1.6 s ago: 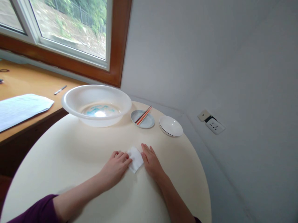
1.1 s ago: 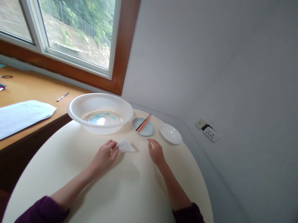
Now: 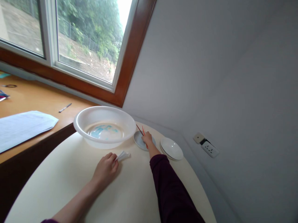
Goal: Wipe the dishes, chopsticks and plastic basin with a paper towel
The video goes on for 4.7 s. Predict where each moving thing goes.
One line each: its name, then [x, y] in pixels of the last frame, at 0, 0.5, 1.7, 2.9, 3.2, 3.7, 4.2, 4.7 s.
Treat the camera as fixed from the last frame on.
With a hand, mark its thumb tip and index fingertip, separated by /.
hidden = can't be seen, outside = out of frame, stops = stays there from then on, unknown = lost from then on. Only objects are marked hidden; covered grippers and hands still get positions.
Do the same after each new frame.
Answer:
white paper towel: [122, 156] [123, 156] [126, 161] [124, 160] [122, 160] [125, 160] [130, 169] [139, 165]
bunch of red-brown chopsticks: [145, 136] [150, 137] [175, 173] [170, 164] [178, 176] stops
pale blue patterned plate: [144, 141] [144, 141] [144, 141] [144, 141] [145, 141] [143, 163] [145, 166] [145, 166]
left hand: [116, 160]/[117, 165] [116, 159]/[117, 164] [120, 163]/[121, 165] [121, 162]/[119, 165] [120, 161]/[118, 164] [123, 162]/[120, 165] [129, 166]/[127, 167] [124, 161]/[123, 163]
right hand: [142, 135]/[145, 134] [147, 136]/[149, 134] [177, 179]/[174, 169] [163, 166]/[158, 160] [145, 155]/[144, 146] [145, 163]/[144, 154] [134, 167]/[135, 166] [142, 177]/[142, 163]

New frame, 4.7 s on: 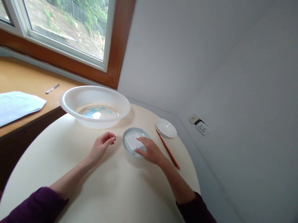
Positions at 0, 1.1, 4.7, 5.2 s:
white paper towel: [133, 142] [128, 142] [127, 156] [129, 154]
pale blue patterned plate: [137, 142] [133, 143] hidden [115, 152]
left hand: [116, 138]/[115, 140] [115, 138]/[122, 140] unknown
right hand: [135, 152]/[135, 140] [124, 156]/[120, 147] [131, 153]/[130, 154] [128, 152]/[130, 155]

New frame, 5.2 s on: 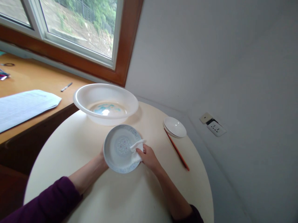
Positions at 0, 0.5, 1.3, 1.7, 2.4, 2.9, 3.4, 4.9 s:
white paper towel: [137, 151] [138, 151] [147, 146] [146, 147] [147, 149] [141, 146] [158, 143] [159, 135]
pale blue patterned plate: [123, 148] [126, 144] [136, 139] [136, 139] [136, 139] [142, 172] [140, 158] [136, 146]
right hand: [136, 149]/[138, 152] [138, 147]/[139, 153] [148, 141]/[147, 147] [147, 143]/[145, 149] [148, 143]/[146, 150] [139, 147]/[140, 146] [155, 140]/[159, 143] [160, 138]/[154, 134]

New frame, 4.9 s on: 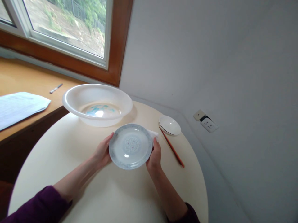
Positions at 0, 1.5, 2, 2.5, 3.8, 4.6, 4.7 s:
white paper towel: [153, 134] hidden hidden hidden hidden [147, 138] [144, 136]
pale blue patterned plate: [131, 146] [129, 162] [127, 162] [124, 152] [126, 155] stops
left hand: [117, 134]/[124, 134] [122, 137]/[117, 131] [122, 137]/[122, 136] [116, 134]/[116, 136] [118, 137]/[117, 141] stops

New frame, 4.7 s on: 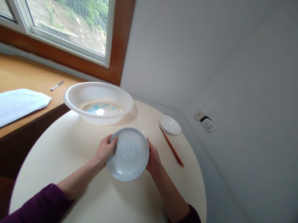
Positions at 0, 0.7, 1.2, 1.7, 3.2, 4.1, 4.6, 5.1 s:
white paper towel: [145, 135] hidden hidden [153, 162] [147, 142] [146, 140] [146, 140] [152, 153]
pale blue patterned plate: [128, 154] [127, 154] [127, 154] [125, 151] [143, 124] stops
left hand: [120, 136]/[119, 140] [120, 137]/[118, 142] [119, 136]/[118, 139] [118, 134]/[116, 137] [114, 133]/[116, 135] stops
right hand: [144, 137]/[136, 139] [140, 140]/[131, 145] [140, 144]/[138, 151] [148, 147]/[145, 154] [147, 133]/[147, 137] [148, 131]/[145, 133] [148, 132]/[147, 135] [147, 146]/[148, 141]

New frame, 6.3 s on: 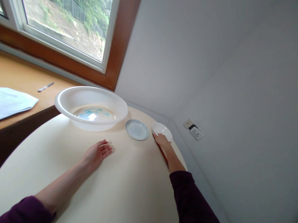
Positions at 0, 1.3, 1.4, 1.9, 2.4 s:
white ceramic bowl: [162, 132] [162, 131] [162, 131] [163, 127] [171, 128]
left hand: [107, 142]/[107, 143] [106, 141]/[107, 143] [106, 141]/[107, 143] [106, 141]/[106, 143] [109, 138]/[118, 140]
right hand: [154, 133]/[157, 135] [160, 131]/[161, 134] [161, 130]/[162, 134] [172, 126]/[168, 129] [184, 143]/[174, 136]

